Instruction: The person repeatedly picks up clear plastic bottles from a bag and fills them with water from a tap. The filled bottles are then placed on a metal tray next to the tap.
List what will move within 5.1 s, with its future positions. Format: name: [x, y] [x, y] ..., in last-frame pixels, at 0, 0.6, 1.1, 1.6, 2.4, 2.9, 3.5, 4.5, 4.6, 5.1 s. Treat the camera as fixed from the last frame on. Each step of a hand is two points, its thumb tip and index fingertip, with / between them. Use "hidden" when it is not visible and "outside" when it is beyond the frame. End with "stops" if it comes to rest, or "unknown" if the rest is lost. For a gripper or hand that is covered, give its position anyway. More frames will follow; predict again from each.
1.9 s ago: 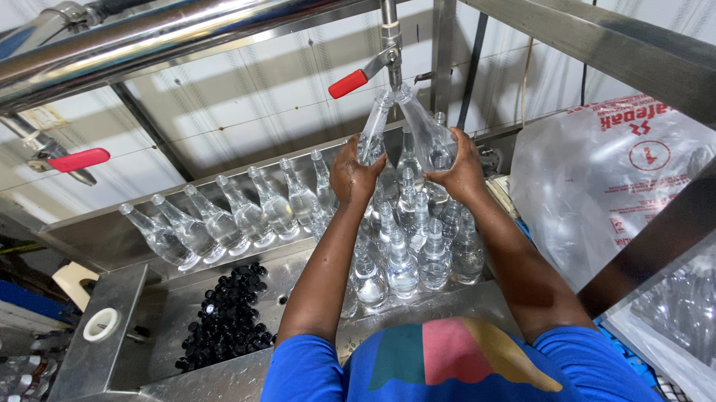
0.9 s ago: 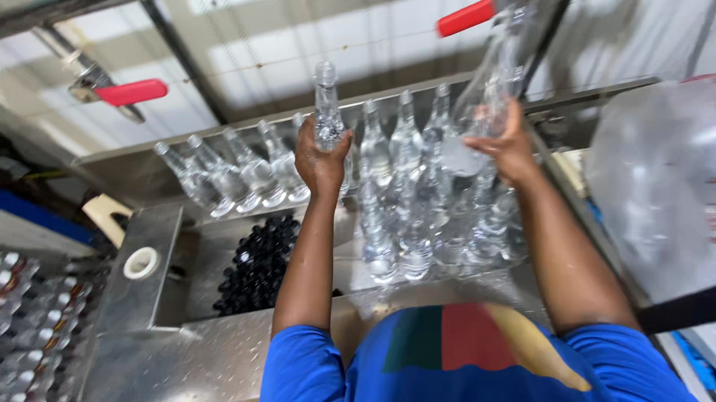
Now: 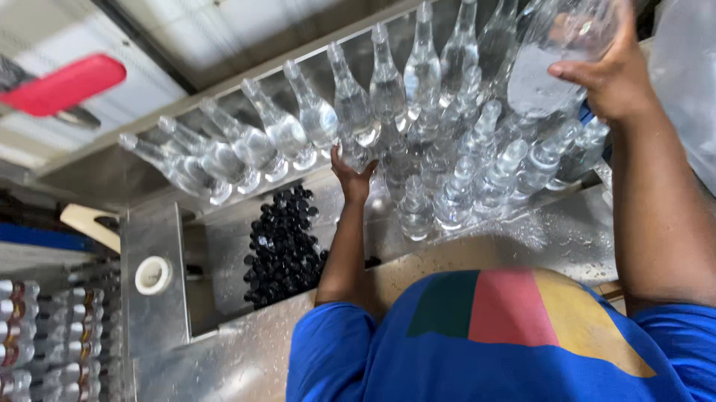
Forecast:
clear plastic bottle: [559, 50] [555, 46] [535, 32] [512, 24] [507, 29] [491, 9] outside outside outside outside
left hand: [375, 158]/[334, 148] [334, 249]/[326, 249] [513, 41]/[482, 26] outside outside outside outside outside outside outside
right hand: [550, 70]/outside [538, 53]/outside [508, 69]/outside outside outside unknown

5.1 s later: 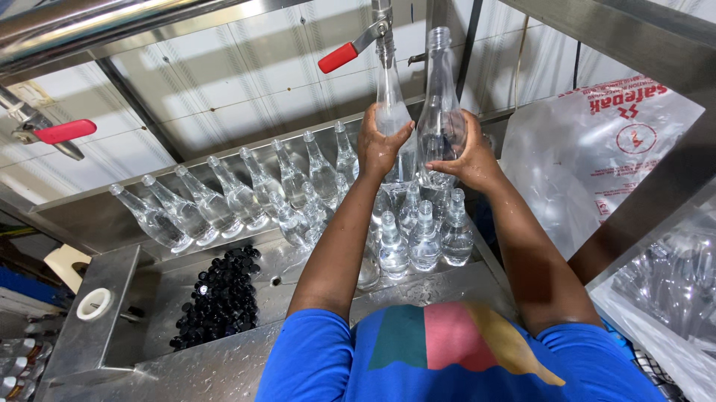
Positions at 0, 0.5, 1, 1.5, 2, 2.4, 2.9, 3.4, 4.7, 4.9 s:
clear plastic bottle: [393, 117] [394, 122] [371, 127] [358, 127] [358, 133] [250, 179] [261, 238] [265, 234] stops
clear plastic bottle: [441, 117] [444, 122] [428, 126] [416, 122] [427, 127] [401, 136] [421, 162] [418, 159] [388, 146] [388, 142]
left hand: [415, 124]/[382, 104] [412, 122]/[381, 106] [390, 153]/[360, 128] [373, 156]/[343, 128] [372, 158]/[341, 130] [277, 192]/[236, 180] [277, 237]/[251, 234] [272, 230]/[236, 223] [404, 129]/[375, 108] [405, 125]/[370, 104]
right hand: [424, 167]/[458, 110] [434, 164]/[468, 115] [426, 164]/[454, 117] [412, 163]/[441, 117] [422, 165]/[452, 118] [374, 164]/[410, 130] [416, 173]/[432, 140] [412, 176]/[432, 141] [681, 251]/outside [701, 247]/outside

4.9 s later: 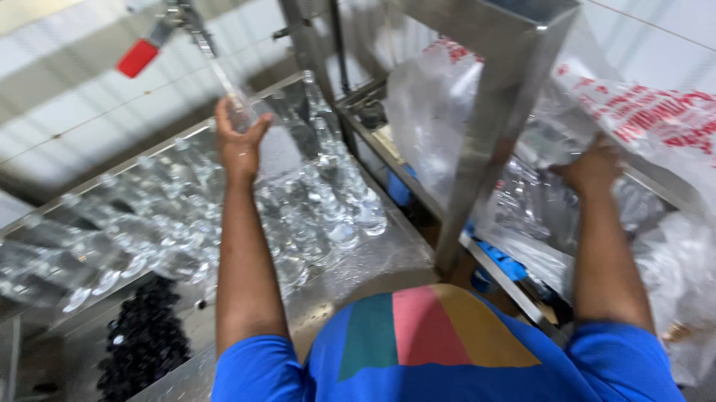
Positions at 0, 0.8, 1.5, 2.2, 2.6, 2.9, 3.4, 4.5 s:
clear plastic bottle: [260, 134] [267, 124] [268, 120] [263, 112] [259, 115] [259, 118] [257, 122] [258, 108]
clear plastic bottle: [554, 162] [510, 174] [397, 134] [322, 124] [312, 120] [307, 119] [307, 125] [316, 104]
left hand: [270, 113]/[228, 97] [281, 110]/[244, 90] [283, 112]/[245, 90] [285, 117]/[245, 95] [280, 118]/[243, 97] [277, 118]/[239, 98] [275, 120]/[238, 99] [282, 124]/[246, 101]
right hand: [554, 168]/[608, 135] [521, 225]/[537, 218] [393, 169]/[437, 155] [323, 183]/[351, 135] [314, 179]/[341, 109] [308, 166]/[330, 115] [307, 177]/[330, 106] [323, 154]/[336, 90]

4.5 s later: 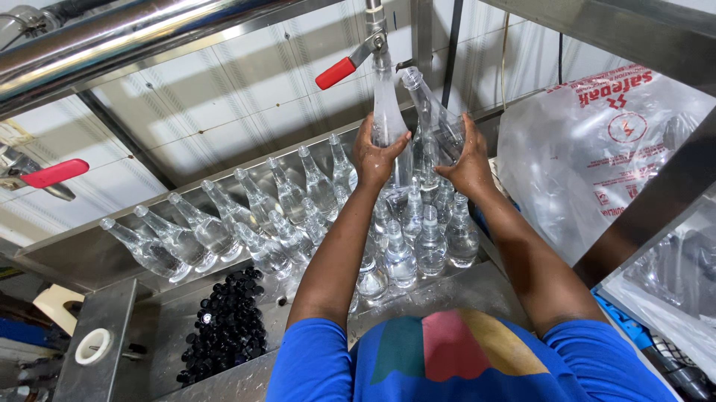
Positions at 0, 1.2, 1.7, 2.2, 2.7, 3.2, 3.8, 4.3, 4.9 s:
clear plastic bottle: [388, 123] [363, 135] [249, 211] [295, 257] hidden hidden hidden hidden [295, 265]
clear plastic bottle: [440, 125] [425, 131] [402, 151] [415, 162] [411, 156] [391, 151] [392, 151] [386, 156] [394, 144]
clear plastic bottle: hidden hidden hidden hidden hidden hidden [634, 268] [714, 279] [694, 291]
left hand: [408, 139]/[377, 116] [379, 162]/[350, 131] [282, 225]/[244, 211] [320, 268]/[293, 262] [301, 221]/[275, 209] [412, 135]/[376, 110] [403, 137]/[368, 116] [399, 139]/[364, 118] [411, 133]/[377, 110]
right hand: [436, 171]/[463, 114] [425, 174]/[447, 120] [389, 175]/[417, 129] [409, 179]/[428, 132] [399, 179]/[431, 131] [456, 218]/[495, 162] [629, 294]/[633, 256] outside [640, 312]/[713, 236]

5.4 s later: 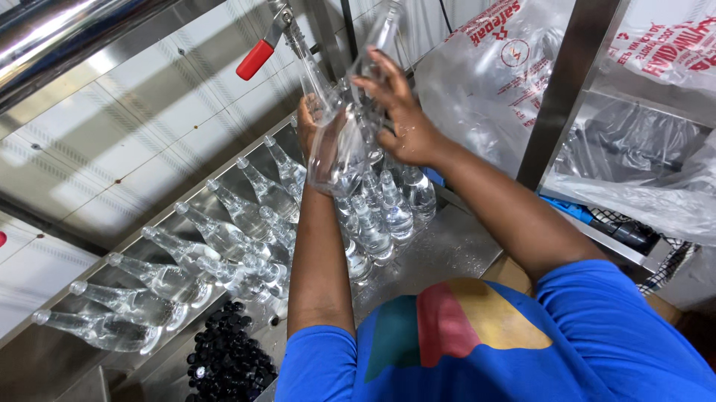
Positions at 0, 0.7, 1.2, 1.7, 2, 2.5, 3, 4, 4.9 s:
clear plastic bottle: [324, 106] [321, 99] [317, 116] [328, 121] [328, 118] [327, 120] [325, 115] [289, 129] [254, 199]
clear plastic bottle: [349, 123] [350, 99] [346, 96] [380, 88] [373, 101] [370, 95] [374, 98] [341, 107] [333, 124]
left hand: [346, 107]/[305, 94] [343, 114]/[316, 92] [339, 112]/[305, 104] [344, 112]/[302, 103] [345, 109]/[301, 102] [343, 109]/[303, 101] [343, 111]/[304, 103] [316, 152]/[274, 136] [291, 210]/[240, 204]
right hand: [377, 124]/[353, 76] [332, 166]/[368, 74] [341, 164]/[371, 72] [379, 140]/[403, 83] [370, 149]/[392, 86] [370, 149]/[388, 86] [374, 144]/[390, 86] [352, 147]/[359, 95] [328, 157]/[339, 107]

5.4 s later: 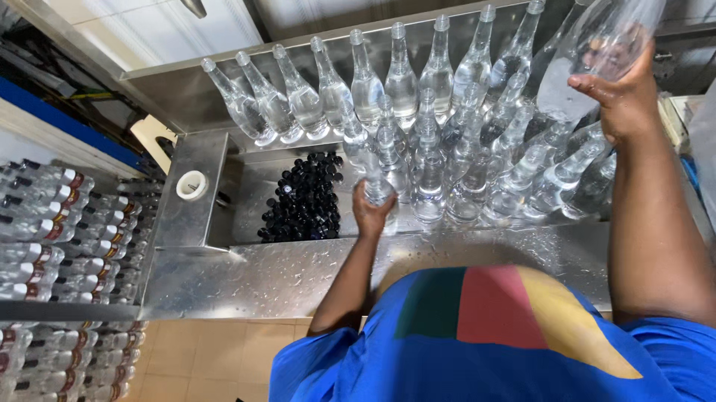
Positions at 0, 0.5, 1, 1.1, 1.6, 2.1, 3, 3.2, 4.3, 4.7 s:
clear plastic bottle: [377, 184] [393, 180] [390, 181] stops
clear plastic bottle: [593, 61] [598, 58] [592, 35] [593, 34] [555, 55] [554, 59] [562, 30] [569, 35] outside outside
clear plastic bottle: hidden hidden hidden hidden hidden hidden outside outside outside [618, 66]
left hand: [395, 194]/[368, 177] [409, 201]/[377, 178] [608, 43]/outside [634, 13]/outside [595, 13]/outside [587, 17]/outside [604, 11]/outside [612, 10]/outside outside [640, 11]/outside
right hand: [572, 78]/[627, 24] [571, 83]/[637, 27] [547, 79]/[606, 20] [546, 85]/[617, 20] outside outside outside outside outside [659, 86]/[617, 61]

